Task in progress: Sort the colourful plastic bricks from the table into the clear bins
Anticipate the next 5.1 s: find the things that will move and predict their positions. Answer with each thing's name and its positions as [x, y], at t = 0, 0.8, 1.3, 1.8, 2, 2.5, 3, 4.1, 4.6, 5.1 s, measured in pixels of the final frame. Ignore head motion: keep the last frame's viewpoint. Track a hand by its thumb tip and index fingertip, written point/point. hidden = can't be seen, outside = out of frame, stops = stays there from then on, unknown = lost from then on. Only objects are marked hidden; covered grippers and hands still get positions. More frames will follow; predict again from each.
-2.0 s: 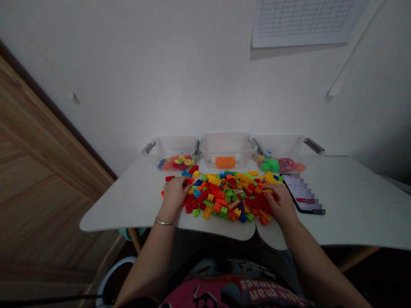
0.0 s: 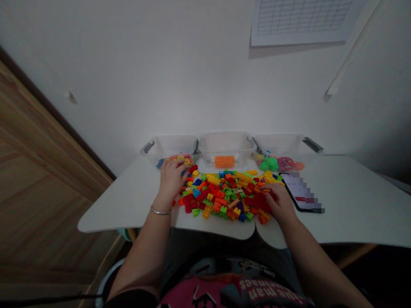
small yellow brick: hidden [191, 182] [191, 176] [226, 184] [229, 187] [282, 143] [275, 146] hidden hidden hidden
left hand: [188, 172]/[191, 168] [189, 182]/[194, 181] [188, 178]/[190, 175] [223, 188]/[223, 185] [228, 190]/[231, 187] [208, 196]/[207, 185] [208, 196]/[207, 186] [207, 197]/[206, 186] [202, 190]/[203, 185] [199, 186]/[201, 185]
right hand: [265, 193]/[261, 190] [265, 193]/[261, 190] [266, 192]/[261, 190] [241, 190]/[236, 180] [233, 192]/[226, 186] [280, 146]/[281, 142] [273, 149]/[275, 147] [264, 192]/[261, 185] [262, 193]/[258, 187] [261, 194]/[257, 188]

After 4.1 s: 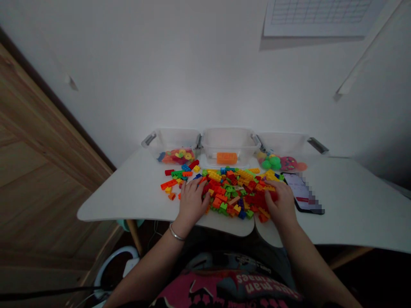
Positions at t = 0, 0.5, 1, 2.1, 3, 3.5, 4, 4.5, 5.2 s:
left hand: [207, 192]/[207, 182] [202, 185]/[204, 180] [200, 181]/[201, 180] [201, 182]/[202, 178] [190, 155]/[191, 150] [185, 144]/[185, 145] [185, 144]/[185, 147] [188, 171]/[183, 160] [186, 182]/[184, 178]

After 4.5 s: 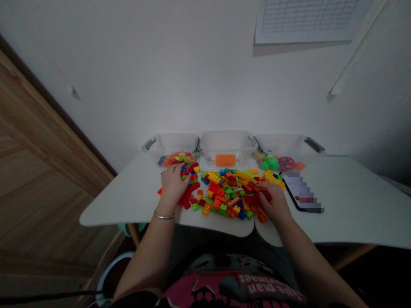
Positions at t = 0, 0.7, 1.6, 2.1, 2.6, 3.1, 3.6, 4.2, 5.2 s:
small light blue brick: [187, 182] [187, 181] [220, 185] [248, 174] [272, 146] hidden hidden hidden hidden
left hand: [188, 173]/[183, 163] [186, 184]/[184, 181] [225, 189]/[224, 181] [214, 195]/[214, 183] [210, 195]/[208, 185] [209, 197]/[210, 189] stops
right hand: [260, 193]/[256, 188] [260, 193]/[256, 188] [233, 192]/[227, 187] [249, 178]/[249, 173] [271, 147]/[274, 146] [270, 149]/[273, 149] [231, 176]/[229, 176] [220, 183]/[223, 181] [279, 144]/[282, 143]

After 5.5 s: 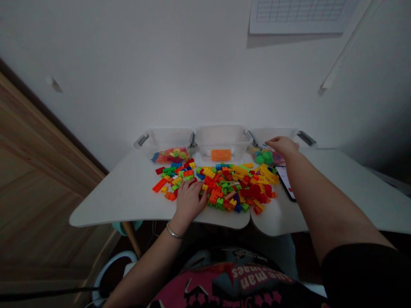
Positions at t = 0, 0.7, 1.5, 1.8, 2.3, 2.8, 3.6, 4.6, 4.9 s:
long red brick: [254, 192] [254, 192] [255, 190] [248, 182] [230, 190] [188, 156] [160, 142] hidden hidden
left hand: [205, 191]/[205, 184] [205, 191]/[205, 184] [204, 190]/[205, 181] [209, 187]/[207, 176] [231, 195]/[231, 182] [191, 160]/[187, 152] [166, 140]/[159, 144] [207, 178]/[209, 169] [204, 178]/[210, 169]
right hand: [265, 143]/[269, 145] [258, 163]/[256, 160] [250, 192]/[248, 186] [246, 187]/[245, 182] [232, 193]/[228, 186] [254, 186]/[252, 176] [259, 188]/[256, 182] stops

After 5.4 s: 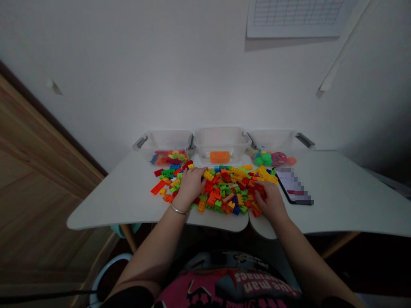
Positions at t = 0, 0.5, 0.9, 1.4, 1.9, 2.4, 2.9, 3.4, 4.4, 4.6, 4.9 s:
rectangular yellow brick: [208, 175] [207, 168] [202, 137] [202, 141] [207, 154] stops
small light green brick: hidden hidden hidden hidden hidden hidden hidden hidden [184, 153] [167, 144] [178, 146]
left hand: [204, 179]/[207, 169] [203, 171]/[203, 165] [199, 144]/[196, 138] [202, 143]/[199, 138] [204, 147]/[200, 137] [221, 190]/[225, 183] [220, 190]/[222, 183] [225, 192]/[226, 187] [183, 155]/[182, 151] [169, 145]/[167, 142] [178, 145]/[178, 144]

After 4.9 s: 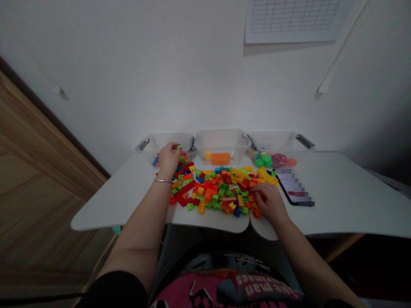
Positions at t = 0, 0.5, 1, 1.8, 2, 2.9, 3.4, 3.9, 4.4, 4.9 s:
small lime green brick: hidden hidden hidden hidden hidden [214, 171] [160, 137] hidden hidden hidden
left hand: [180, 147]/[179, 146] [181, 149]/[184, 150] [212, 173]/[215, 167] [227, 194]/[235, 189] [226, 193]/[235, 189] [213, 172]/[215, 170] [159, 138]/[157, 134] [175, 146]/[176, 146] [179, 150]/[176, 142] [180, 151]/[175, 141]
right hand: [256, 193]/[252, 192] [256, 192]/[251, 193] [256, 192]/[252, 193] [256, 192]/[252, 192] [256, 192]/[252, 192] [256, 193]/[251, 193] [256, 193]/[252, 193] [257, 193]/[252, 193] [268, 186]/[265, 181] [266, 181]/[265, 173]

